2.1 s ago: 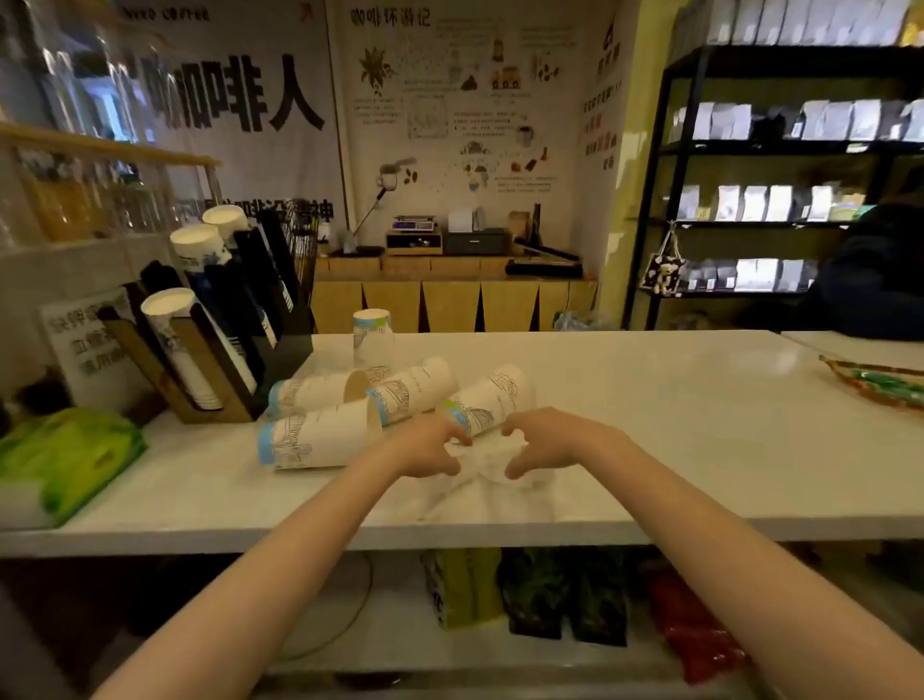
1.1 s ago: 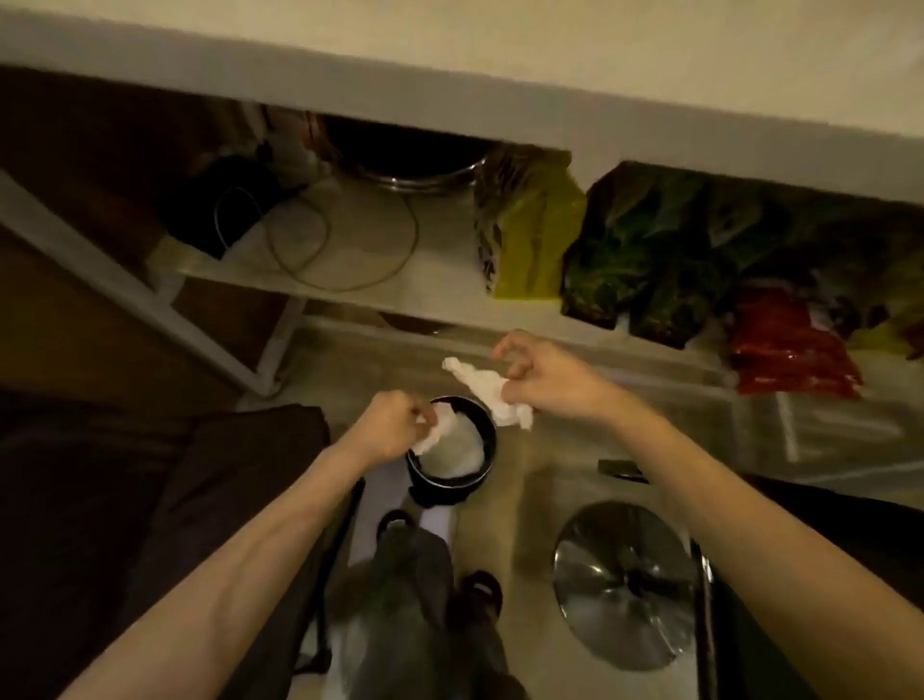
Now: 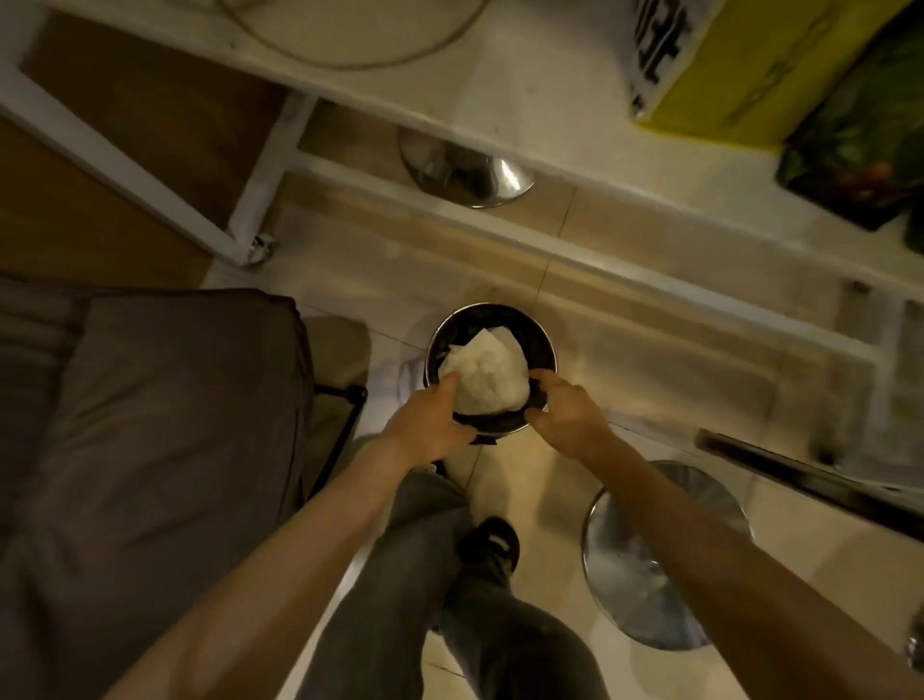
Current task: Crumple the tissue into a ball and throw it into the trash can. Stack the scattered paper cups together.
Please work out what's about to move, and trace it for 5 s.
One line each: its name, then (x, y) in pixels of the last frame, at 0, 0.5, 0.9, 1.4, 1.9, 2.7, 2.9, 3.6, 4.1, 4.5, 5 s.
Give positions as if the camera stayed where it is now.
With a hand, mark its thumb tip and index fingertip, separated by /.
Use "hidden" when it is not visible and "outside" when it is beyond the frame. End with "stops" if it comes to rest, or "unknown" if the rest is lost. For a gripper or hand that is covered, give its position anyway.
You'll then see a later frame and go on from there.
left hand: (479, 431)/(467, 376) (726, 354)/(693, 177) unknown
right hand: (525, 411)/(530, 370) (632, 288)/(612, 146) unknown

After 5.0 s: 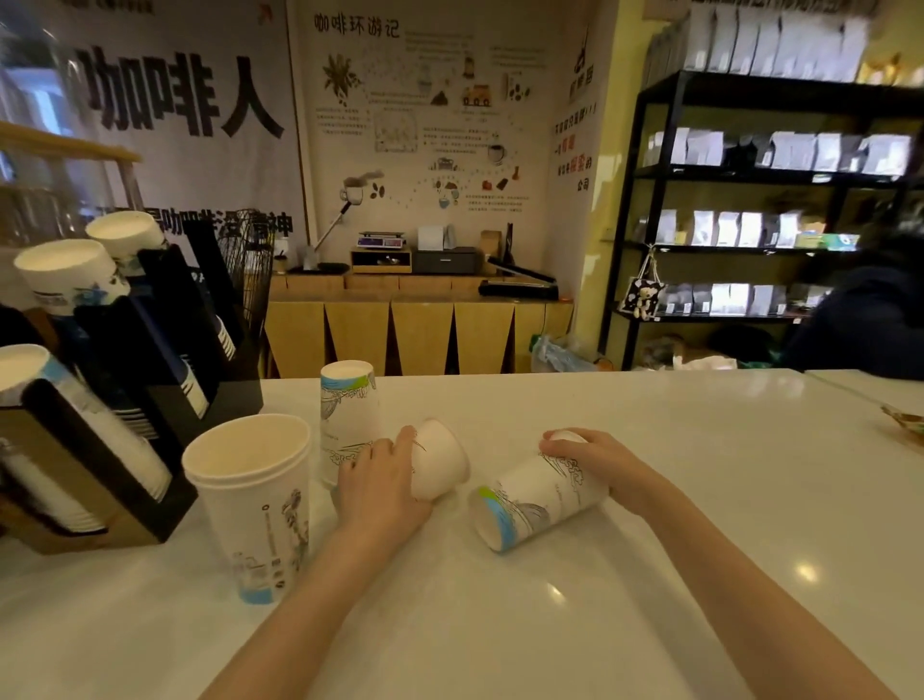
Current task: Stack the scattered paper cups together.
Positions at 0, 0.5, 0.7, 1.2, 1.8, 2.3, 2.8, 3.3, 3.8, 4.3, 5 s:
white paper cup with blue base: (257, 521) (257, 521) (257, 521) (257, 521) (247, 537) (239, 533) (299, 372) (407, 278) (388, 298) (361, 339) (345, 397)
white paper cup with blue base: (248, 452) (248, 452) (248, 452) (248, 452) (199, 477) (203, 478) (264, 286) (331, 262) (327, 321) (340, 388) (344, 443)
white paper cup with blue base: (413, 468) (423, 402) (300, 328) (235, 410) (241, 454) (246, 454) (274, 286) (324, 273) (323, 337) (345, 409) (350, 464)
white paper cup with blue-green base: (540, 492) (501, 429) (459, 376) (350, 234) (217, 438) (220, 435) (262, 267) (310, 260) (313, 329) (339, 404) (347, 460)
left hand: (434, 488)/(410, 418) (461, 444)/(378, 361) (368, 366)/(236, 282) (281, 443)/(189, 358) (275, 464)/(203, 395) (276, 467)/(208, 402) (273, 291)/(253, 272) (330, 270)/(347, 297) (364, 362)/(350, 301) (361, 384)/(339, 372) (357, 396)/(339, 362)
right hand: (535, 449)/(538, 441) (503, 383)/(496, 379) (477, 324)/(475, 304) (429, 183)/(431, 156) (142, 410)/(148, 401) (271, 354)/(233, 375) (308, 440)/(299, 394) (446, 284)/(449, 266) (409, 291)/(460, 244) (367, 330)/(395, 281) (348, 382)/(365, 331)

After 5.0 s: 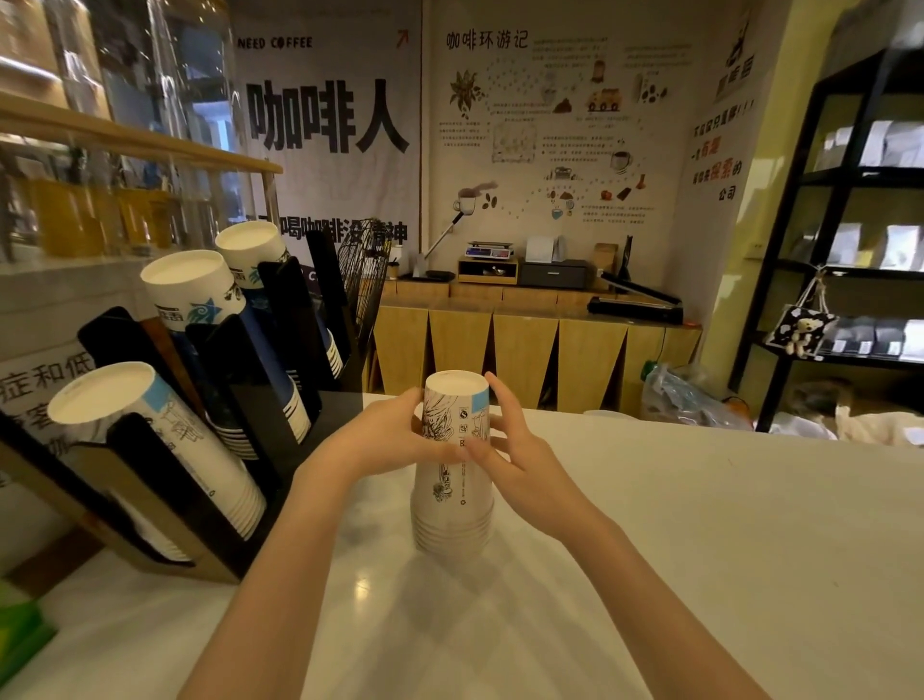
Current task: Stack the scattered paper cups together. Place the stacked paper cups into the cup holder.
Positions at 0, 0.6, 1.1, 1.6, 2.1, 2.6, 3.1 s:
white paper cup with blue base: (455, 447) (458, 447) (479, 375) (220, 229) (118, 298) (30, 388) (82, 406)
white paper cup with blue base: (452, 521) (452, 527) (426, 423) (114, 315) (83, 401) hidden hidden
white paper cup with blue base: (452, 530) (453, 536) (417, 431) (98, 326) (76, 414) hidden hidden
white paper cup with blue-green base: (452, 538) (453, 544) (409, 439) (80, 337) (68, 425) hidden hidden
white paper cup with blue-green base: (452, 550) (452, 553) (393, 448) outside outside hidden hidden
left hand: (468, 447)/(449, 397) (453, 523)/(440, 472) (443, 403)/(411, 356) (138, 312)/(101, 212) (91, 406)/(65, 346) (77, 375)/outside (106, 385)/(67, 335)
right hand: (460, 431)/(485, 368) (454, 460)/(471, 446) (480, 393)/(460, 403) (237, 284)/(226, 276) (145, 338)/(197, 313) (158, 378)/(154, 363) (210, 414)/(227, 414)

